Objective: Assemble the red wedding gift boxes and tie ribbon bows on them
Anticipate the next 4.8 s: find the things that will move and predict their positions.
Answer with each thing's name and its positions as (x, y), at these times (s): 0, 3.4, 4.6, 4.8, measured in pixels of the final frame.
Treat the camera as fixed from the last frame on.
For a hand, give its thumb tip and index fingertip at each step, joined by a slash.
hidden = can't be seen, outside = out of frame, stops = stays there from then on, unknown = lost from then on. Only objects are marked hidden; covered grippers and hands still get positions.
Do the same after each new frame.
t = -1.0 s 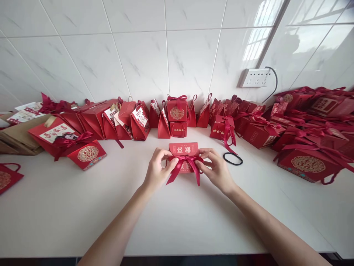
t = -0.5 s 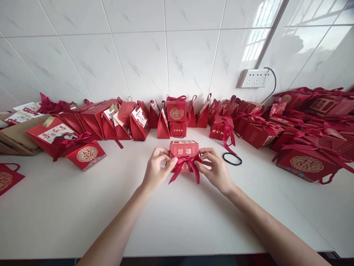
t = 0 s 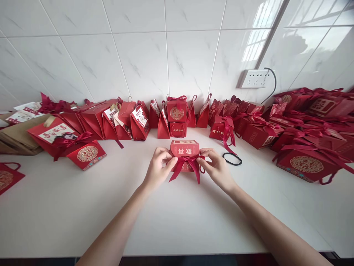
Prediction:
large red gift box with gold medallion and bow: (308, 160) hidden (185, 150) (188, 153)
left hand: (176, 157)/(172, 164) (179, 172)/(176, 179) (176, 150)/(171, 149) (178, 152)/(173, 150)

